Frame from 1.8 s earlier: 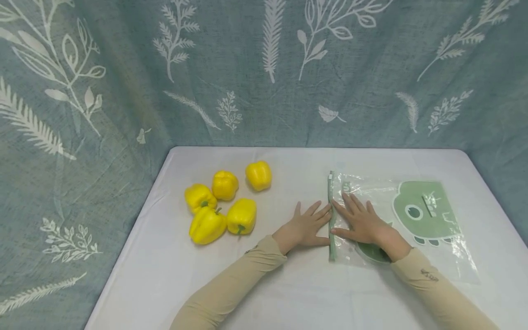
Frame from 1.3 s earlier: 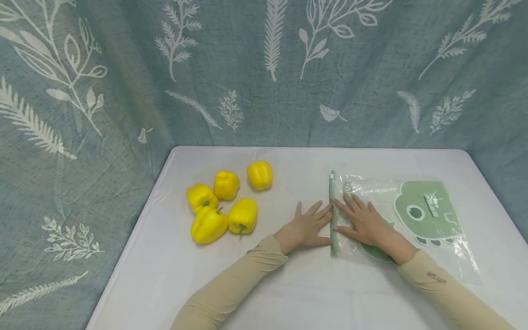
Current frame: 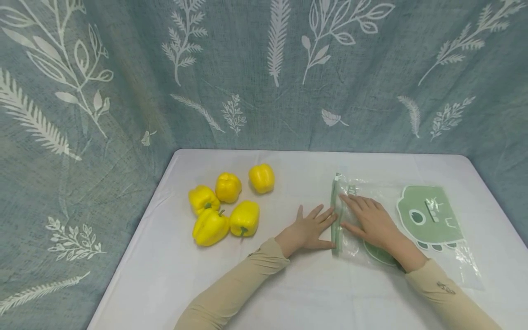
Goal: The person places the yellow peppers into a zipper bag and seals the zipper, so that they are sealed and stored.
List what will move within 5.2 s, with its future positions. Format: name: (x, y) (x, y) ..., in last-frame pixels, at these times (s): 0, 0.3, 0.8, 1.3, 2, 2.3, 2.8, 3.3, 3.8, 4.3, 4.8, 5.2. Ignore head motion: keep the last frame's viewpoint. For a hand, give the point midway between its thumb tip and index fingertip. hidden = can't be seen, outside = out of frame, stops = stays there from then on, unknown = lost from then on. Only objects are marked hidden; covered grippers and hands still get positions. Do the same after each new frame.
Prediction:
right hand: (329, 208) (330, 206) (332, 204) (332, 206) (331, 206) (332, 205) (335, 203) stops

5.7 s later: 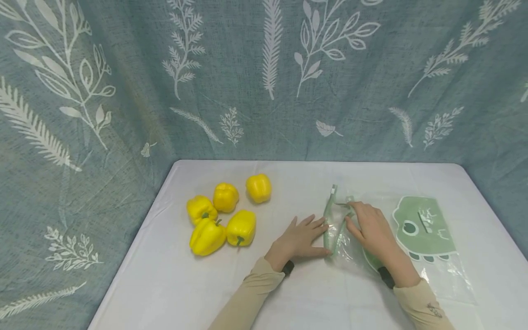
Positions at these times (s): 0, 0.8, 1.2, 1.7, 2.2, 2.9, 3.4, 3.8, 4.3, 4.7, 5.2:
left hand: (318, 235) (315, 236) (312, 235) (300, 234) (279, 229) (238, 227) (215, 229) (205, 232) (203, 233) (202, 236) (200, 235)

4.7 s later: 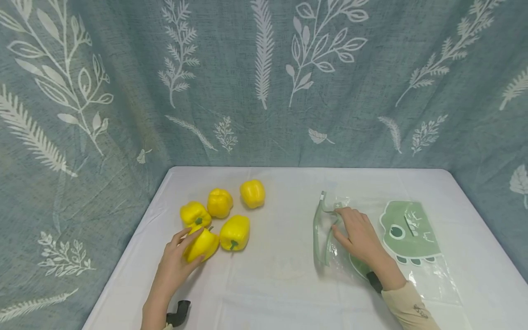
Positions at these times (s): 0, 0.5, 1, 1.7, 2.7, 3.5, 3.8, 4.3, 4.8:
yellow bell pepper: (201, 245) (199, 243) (199, 235) (211, 229) (243, 222) (267, 222) (275, 224) (292, 229) (307, 233)
left hand: (195, 241) (193, 240) (195, 235) (207, 228) (237, 223) (260, 223) (267, 223) (285, 227) (300, 230)

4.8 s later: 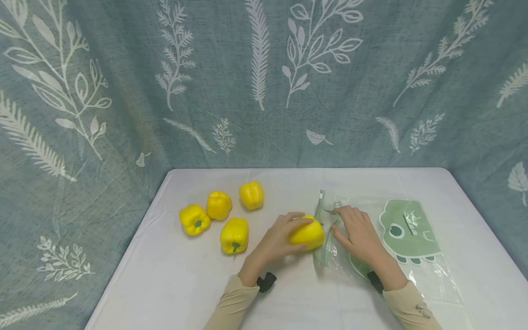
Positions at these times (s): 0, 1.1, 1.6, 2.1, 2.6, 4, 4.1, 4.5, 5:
yellow bell pepper: (306, 234) (320, 240) (320, 240) (321, 240) (328, 241) (341, 243) stops
left hand: (299, 231) (309, 237) (301, 235) (300, 236) (304, 236) (317, 237) (318, 237) (319, 237) (313, 234)

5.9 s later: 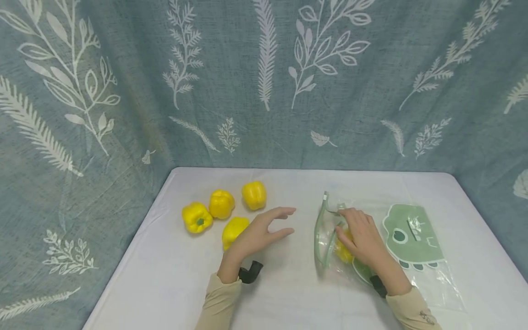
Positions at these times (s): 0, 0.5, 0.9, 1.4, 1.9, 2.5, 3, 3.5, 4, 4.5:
yellow bell pepper: (236, 234) (236, 234) (236, 234) (236, 234) (236, 234) (236, 235) (240, 235) (251, 232) (267, 231) (286, 233)
left hand: (283, 218) (259, 212) (244, 216) (232, 222) (228, 227) (229, 233) (231, 233) (242, 230) (258, 229) (276, 230)

